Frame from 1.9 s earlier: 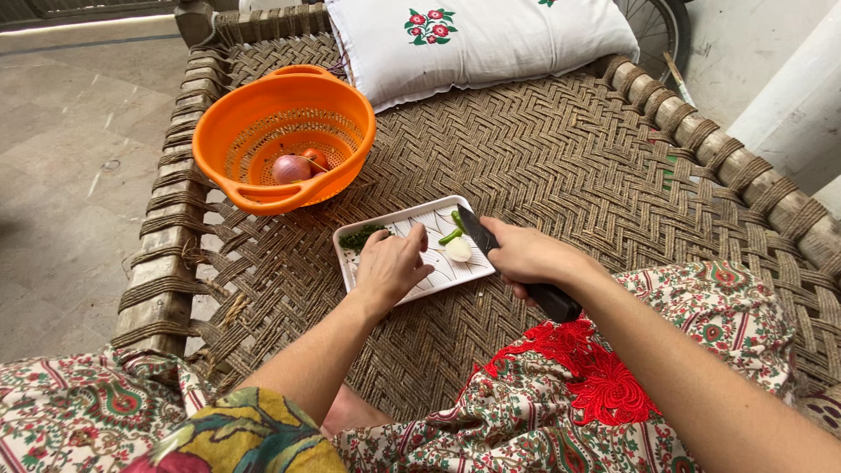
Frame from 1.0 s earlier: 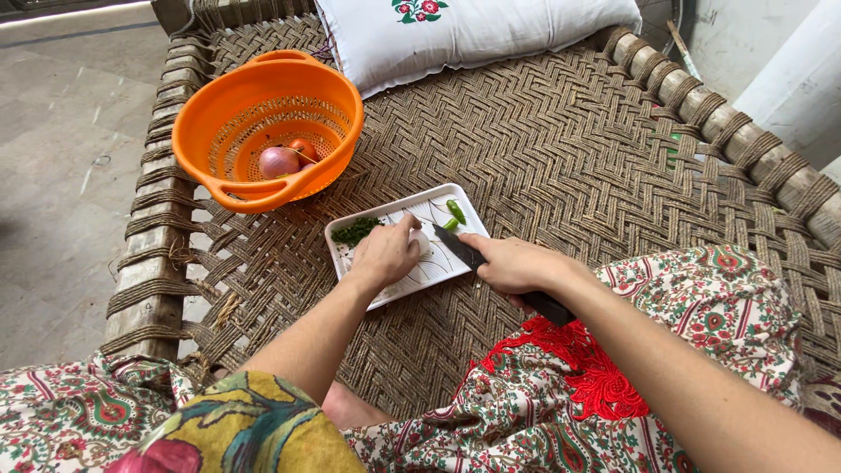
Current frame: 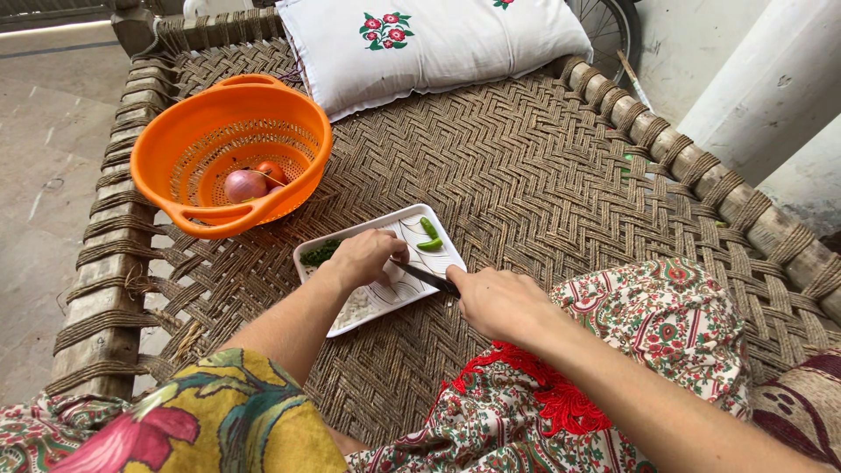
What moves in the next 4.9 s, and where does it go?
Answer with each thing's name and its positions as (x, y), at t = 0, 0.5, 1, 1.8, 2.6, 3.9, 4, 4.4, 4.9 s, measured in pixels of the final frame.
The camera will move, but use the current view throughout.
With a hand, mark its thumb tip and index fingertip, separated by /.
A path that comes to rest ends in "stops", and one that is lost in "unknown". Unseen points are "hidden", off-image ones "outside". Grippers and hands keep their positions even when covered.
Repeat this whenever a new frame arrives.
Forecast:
black kitchen knife: (459, 293) (445, 291) (447, 287) (426, 282) (440, 289) (465, 296) (466, 295) (438, 281) (432, 280)
right hand: (465, 299)/(460, 278) (451, 295)/(449, 280) (452, 293)/(452, 274) (431, 284)/(429, 270) (453, 292)/(445, 278) (486, 294)/(465, 282) (486, 296)/(464, 276) (453, 281)/(445, 268) (448, 280)/(441, 277)

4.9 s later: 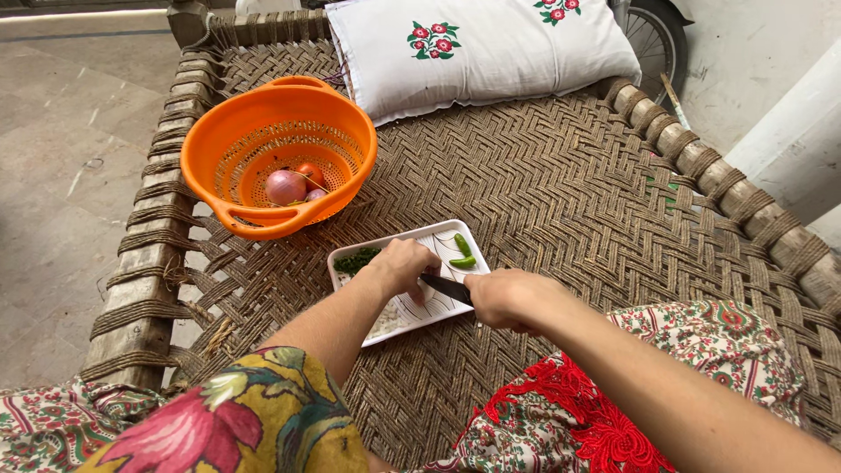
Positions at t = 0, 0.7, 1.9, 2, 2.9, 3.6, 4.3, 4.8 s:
black kitchen knife: (473, 297) (461, 304) (471, 299) (472, 301) (493, 305) (487, 300) (494, 305) (502, 312)
right hand: (491, 300)/(480, 295) (464, 297)/(464, 292) (482, 313)/(487, 318) (484, 308)/(491, 314) (486, 297)/(503, 312) (485, 293)/(511, 316) (493, 295)/(524, 323) (517, 325)/(491, 301)

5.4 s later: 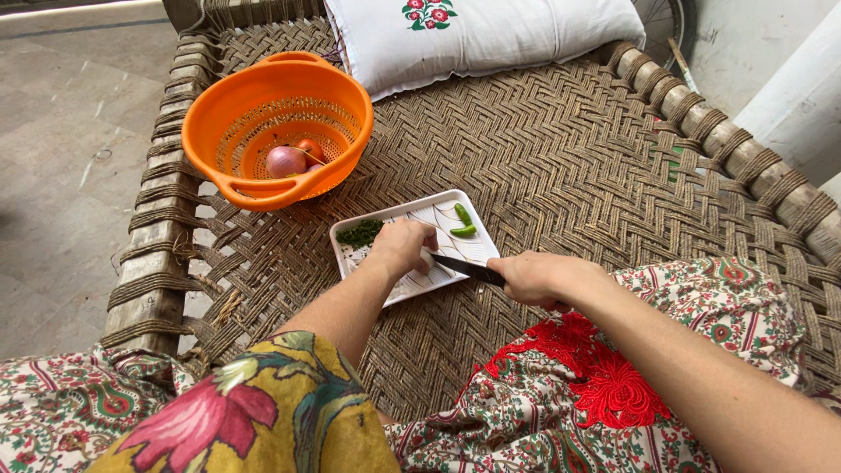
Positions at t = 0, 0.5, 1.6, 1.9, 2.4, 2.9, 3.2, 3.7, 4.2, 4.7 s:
black kitchen knife: (501, 279) (497, 274) (486, 249) (492, 249) (488, 250) (479, 263) (483, 275) (475, 262) (481, 267) (487, 265)
left hand: (421, 274)/(429, 250) (421, 274)/(429, 250) (422, 261)/(432, 231) (424, 263)/(433, 234) (422, 260)/(433, 236) (419, 257)/(433, 237) (423, 244)/(433, 238) (417, 256)/(425, 238) stops
right hand: (515, 286)/(496, 274) (502, 281)/(490, 266) (494, 255)/(490, 254) (497, 253)/(492, 248) (491, 257)/(490, 256) (463, 246)/(490, 276) (464, 260)/(499, 294) (490, 270)/(477, 253) (474, 253)/(507, 287) (491, 264)/(494, 264)

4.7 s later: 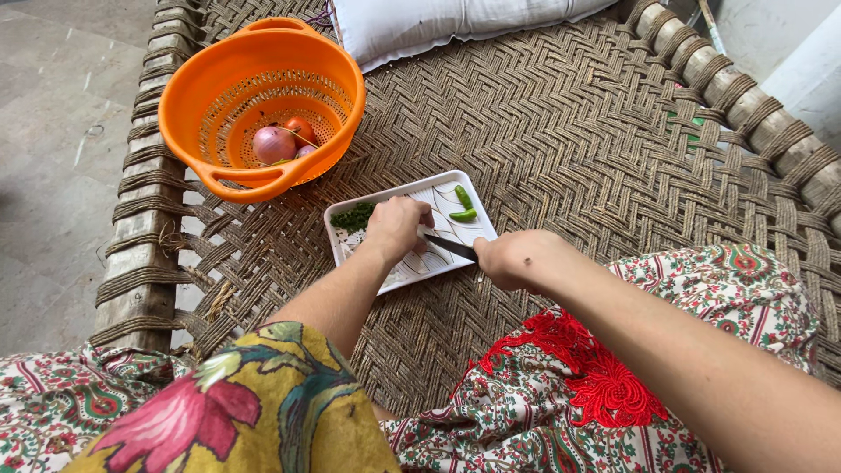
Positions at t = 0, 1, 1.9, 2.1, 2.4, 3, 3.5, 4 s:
black kitchen knife: (485, 259) (493, 254) (473, 238) (463, 240) (471, 247) (486, 263) (511, 236) (504, 234)
left hand: (417, 250)/(426, 226) (420, 254)/(428, 225) (413, 249)/(425, 224) (412, 243)/(424, 227) (416, 244)/(425, 226) (418, 246)/(424, 232) (420, 251)/(429, 231) (428, 250)/(423, 188)
right hand: (489, 258)/(493, 257) (500, 266)/(496, 251) (491, 242)/(477, 240) (475, 247)/(462, 242) (482, 256)/(475, 254) (516, 275)/(507, 271) (528, 248)/(517, 244) (506, 255)/(515, 247)

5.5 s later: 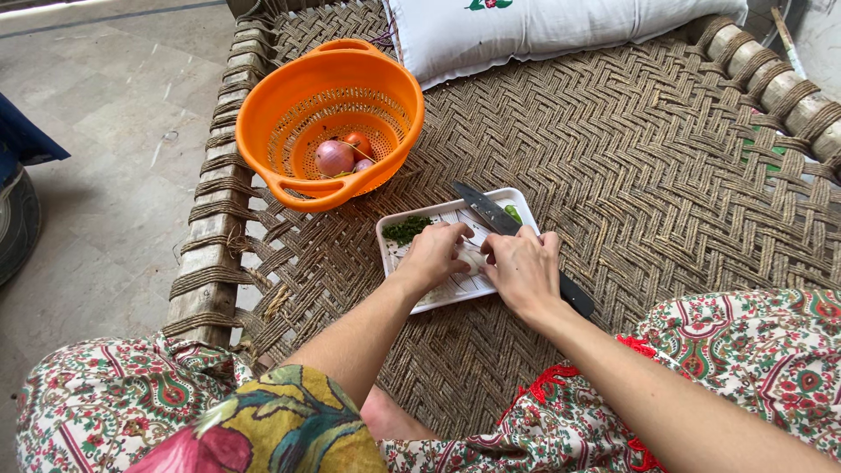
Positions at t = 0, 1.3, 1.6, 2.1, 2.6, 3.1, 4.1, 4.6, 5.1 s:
left hand: (465, 271)/(468, 236) (469, 275)/(471, 249) (464, 279)/(476, 251) (468, 272)/(467, 240) (463, 277)/(480, 250) (463, 275)/(480, 250) (456, 274)/(474, 255) stops
right hand: (485, 270)/(489, 258) (480, 275)/(481, 257) (481, 275)/(482, 260) (479, 271)/(486, 258) (479, 272)/(484, 259) (480, 271)/(483, 263) (518, 269)/(537, 250) (496, 267)/(497, 261) (498, 247)/(517, 244)

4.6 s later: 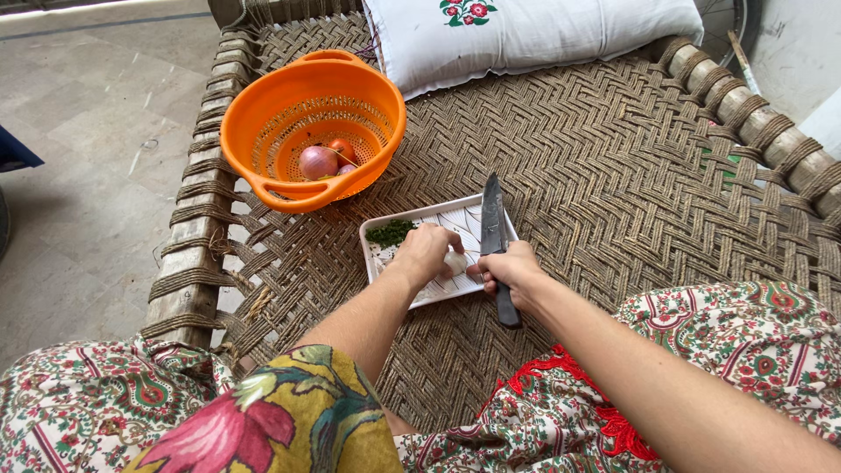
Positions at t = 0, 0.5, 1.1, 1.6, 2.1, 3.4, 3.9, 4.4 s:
black kitchen knife: (495, 252) (494, 247) (557, 268) (535, 276) (527, 272) (536, 283) (504, 307) (513, 287)
peeled onion half: (453, 263) (449, 264) (447, 262) (447, 265) (446, 250) stops
left hand: (444, 279)/(459, 251) (443, 276)/(456, 252) (442, 279)/(451, 254) (441, 280)/(453, 251) (439, 254)/(455, 236) (440, 252)/(453, 232) (447, 261)/(451, 234) (443, 259)/(449, 235)
right hand: (478, 265)/(479, 260) (480, 245)/(498, 243) (557, 266)/(581, 281) (541, 277)/(545, 275) (539, 274)/(504, 242) (554, 295)/(517, 257) (509, 302)/(502, 260) (519, 301)/(510, 251)

